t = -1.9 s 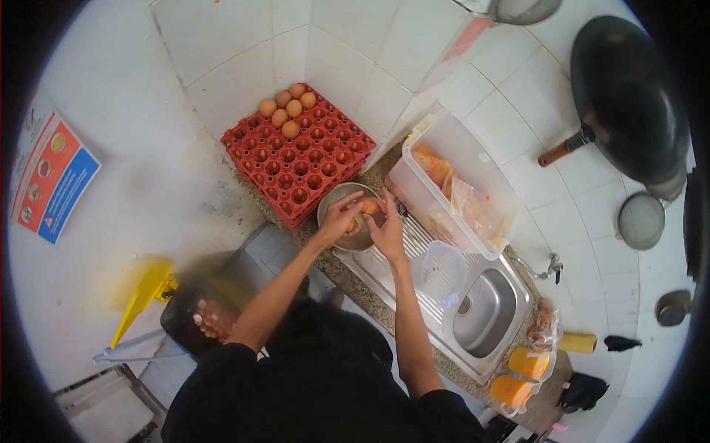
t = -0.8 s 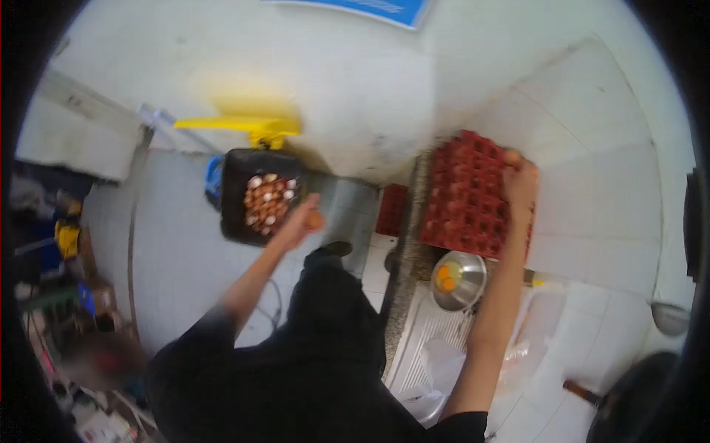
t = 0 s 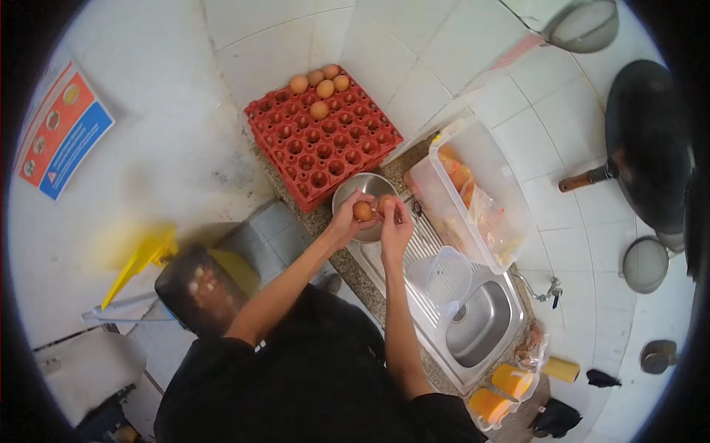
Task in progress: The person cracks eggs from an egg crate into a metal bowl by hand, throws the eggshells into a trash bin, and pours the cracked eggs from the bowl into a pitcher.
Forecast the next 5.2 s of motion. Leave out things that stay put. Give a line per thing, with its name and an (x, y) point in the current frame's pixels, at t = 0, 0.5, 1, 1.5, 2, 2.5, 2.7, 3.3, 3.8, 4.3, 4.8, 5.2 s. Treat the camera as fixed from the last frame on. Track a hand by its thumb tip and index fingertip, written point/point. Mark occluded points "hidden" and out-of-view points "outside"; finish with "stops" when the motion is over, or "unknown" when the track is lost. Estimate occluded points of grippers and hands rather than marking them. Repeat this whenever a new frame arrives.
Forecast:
brown egg: (362, 210) (365, 205) (365, 205) (373, 194) (203, 244) hidden hidden hidden hidden hidden hidden hidden
brown egg: (298, 84) (298, 84) (298, 84) (298, 84) (298, 84) (298, 84) (297, 82) (366, 158) (372, 200) (366, 203) (380, 201) (367, 198)
brown egg: (386, 205) (376, 225) hidden hidden hidden (402, 242) (391, 244) (407, 242) (392, 217) (394, 217) stops
left hand: (358, 189)/(373, 197) (370, 196)/(377, 190) (369, 212)/(374, 191) (371, 199)/(375, 181) (214, 232)/(205, 230) (247, 152)/(238, 136) (299, 86)/(302, 74) (356, 132)/(376, 135) (373, 186)/(378, 184) (373, 205)/(380, 193) (374, 200)/(386, 185) (369, 186)/(377, 187)
right hand: (383, 203)/(388, 196) (377, 204)/(370, 198) (372, 201)/(374, 192) (381, 204)/(392, 192) (388, 204)/(390, 197) (413, 226)/(407, 221) (403, 230)/(398, 222) (402, 242)/(408, 233) (399, 204)/(396, 201) (376, 201)/(379, 194) (384, 211)/(392, 196) (385, 209)/(402, 192)

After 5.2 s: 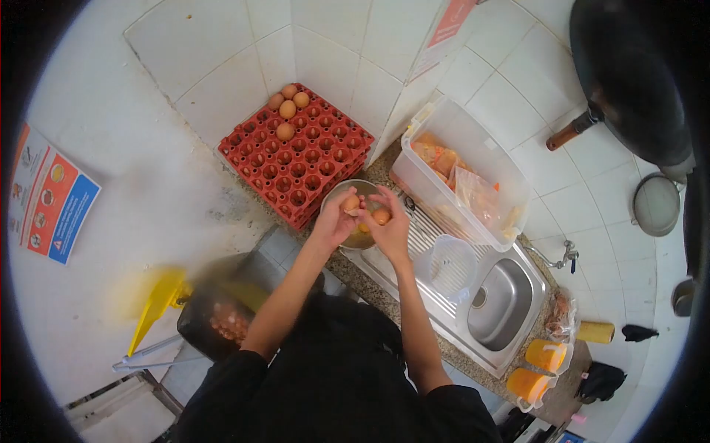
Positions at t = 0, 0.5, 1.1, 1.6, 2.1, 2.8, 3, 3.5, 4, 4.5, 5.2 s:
brown egg: (287, 109) (287, 109) (317, 135) (352, 166) (357, 203) (356, 203) (360, 202) (366, 202) (268, 217) hidden hidden
brown egg: (380, 216) hidden hidden (395, 247) (378, 213) (363, 224) (360, 223) (351, 220) (337, 215) hidden hidden
left hand: (346, 193)/(355, 192) (211, 309)/(193, 305) (294, 105)/(292, 96) (338, 146)/(353, 144) (352, 193)/(360, 188) (353, 207)/(361, 194) (354, 207)/(362, 192) (354, 200)/(360, 187) (260, 206)/(265, 201) (213, 295)/(195, 296) (281, 94)/(276, 87)
right hand: (365, 212)/(379, 191) (389, 238)/(388, 236) (372, 254)/(372, 251) (391, 249)/(399, 235) (376, 205)/(380, 197) (360, 208)/(360, 197) (360, 205)/(365, 193) (370, 210)/(378, 192) (316, 213)/(326, 190) (370, 253)/(373, 247) (387, 281)/(392, 274)

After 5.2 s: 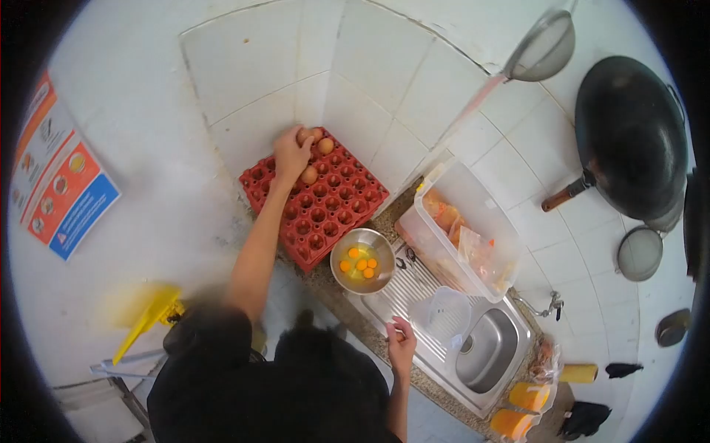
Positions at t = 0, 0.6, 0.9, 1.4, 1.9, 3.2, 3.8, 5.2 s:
brown egg: (303, 135) (374, 247) (371, 247) (371, 251) stops
left hand: (312, 139)/(308, 131) (367, 228)/(382, 231) (366, 236)/(373, 234) (370, 248)/(372, 242) (368, 251)/(370, 243) (369, 253)/(372, 245) (367, 249)/(370, 238) (365, 252)/(375, 242)
right hand: (390, 326)/(394, 319) (388, 248)/(396, 238) (388, 250)/(386, 247) (379, 246)/(373, 257) (379, 253)/(371, 257) (379, 252)/(372, 261) (379, 253)/(370, 250) (378, 262)/(379, 247)

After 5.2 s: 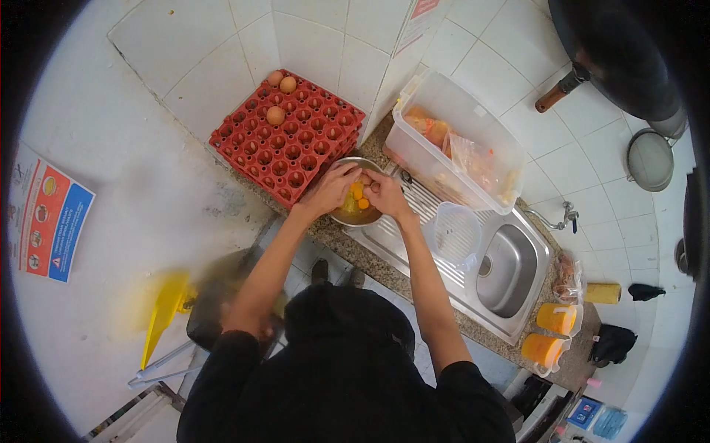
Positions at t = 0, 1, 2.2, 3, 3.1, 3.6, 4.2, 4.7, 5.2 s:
brown egg: (287, 84) (287, 84) (350, 195) (357, 187) (359, 184) (358, 184) (359, 187) (376, 183) (374, 177)
left hand: (351, 179)/(359, 166) (212, 321)/(194, 335) (342, 179)/(353, 180) (356, 190)/(357, 177) (356, 190)/(358, 177) (348, 190)/(353, 170) (345, 193)/(353, 184) (356, 187)/(358, 184) (361, 171)/(357, 165)
right hand: (368, 188)/(367, 172) (287, 90)/(297, 78) (371, 181)/(371, 177) (360, 189)/(358, 189) (359, 186)/(361, 183) (361, 184)/(363, 183) (372, 194)/(378, 174) (382, 194)/(392, 175) (375, 187)/(391, 174)

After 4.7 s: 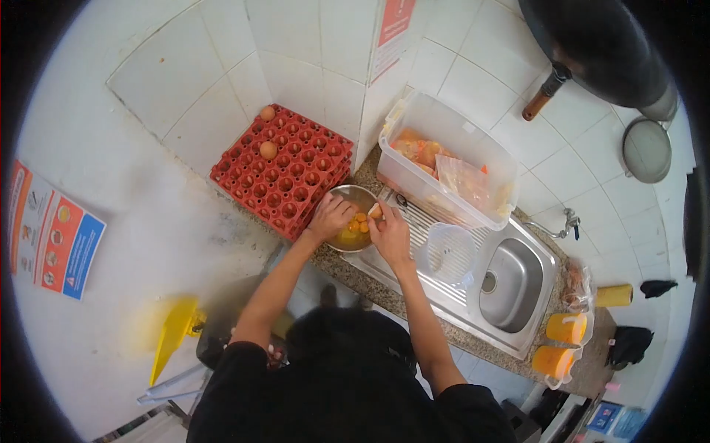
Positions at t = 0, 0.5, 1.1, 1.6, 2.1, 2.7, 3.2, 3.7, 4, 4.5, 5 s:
brown egg: (366, 209) (362, 205) (236, 245) hidden hidden hidden hidden hidden hidden hidden hidden
brown egg: (267, 113) (267, 113) (267, 113) (264, 113) (313, 190) (352, 218) (349, 217) (348, 211) (351, 211) (353, 200) (211, 272)
brown egg: hidden (374, 222) hidden hidden (328, 199) (374, 212) hidden hidden hidden hidden hidden
left hand: (348, 214)/(350, 211) (349, 199)/(345, 193) (223, 238)/(231, 236) (220, 348)/(217, 347) (287, 203)/(305, 195) (337, 204)/(350, 205) (339, 204)/(348, 202) (345, 209)/(350, 201) (342, 214)/(345, 198) (338, 202)/(337, 189) (197, 269)/(201, 265)
right hand: (371, 220)/(380, 201) (362, 214)/(377, 200) (312, 163)/(319, 152) (258, 114)/(264, 108) (306, 193)/(317, 178) (363, 204)/(365, 199) (361, 202)/(365, 195) (350, 210)/(346, 206) (349, 211)/(350, 202) (358, 207)/(371, 188) (271, 169)/(276, 157)

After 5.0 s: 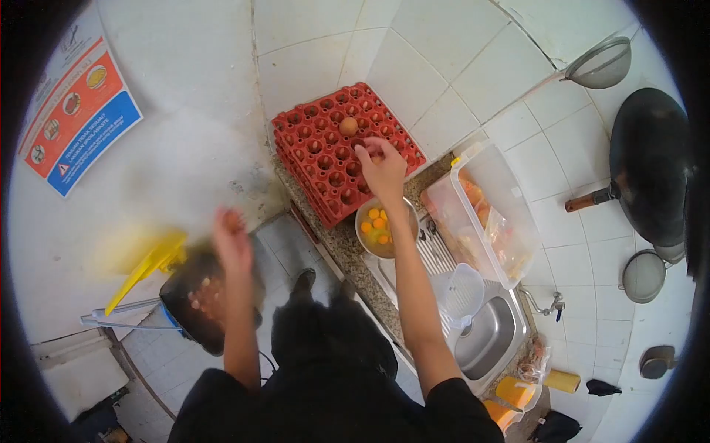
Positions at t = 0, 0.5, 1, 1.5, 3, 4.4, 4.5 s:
brown egg: (348, 126) (349, 125) (394, 220) (401, 231) (411, 218) hidden hidden
brown egg: hidden hidden (421, 236) hidden (422, 232) (388, 217) (381, 233)
red plastic egg tray: (347, 151) (347, 151) (347, 151) (347, 151) (347, 151) (338, 157) (321, 176)
left hand: (219, 214)/(224, 211) (217, 271)/(212, 268) (379, 199)/(396, 204) (404, 216)/(407, 219) (401, 216)/(410, 198) (234, 267)/(221, 253) (224, 261)/(216, 244)
right hand: (360, 150)/(368, 141) (350, 123)/(355, 116) (415, 221)/(414, 219) (430, 231)/(431, 228) (416, 222)/(424, 214) (391, 192)/(397, 190) (380, 207)/(386, 198)

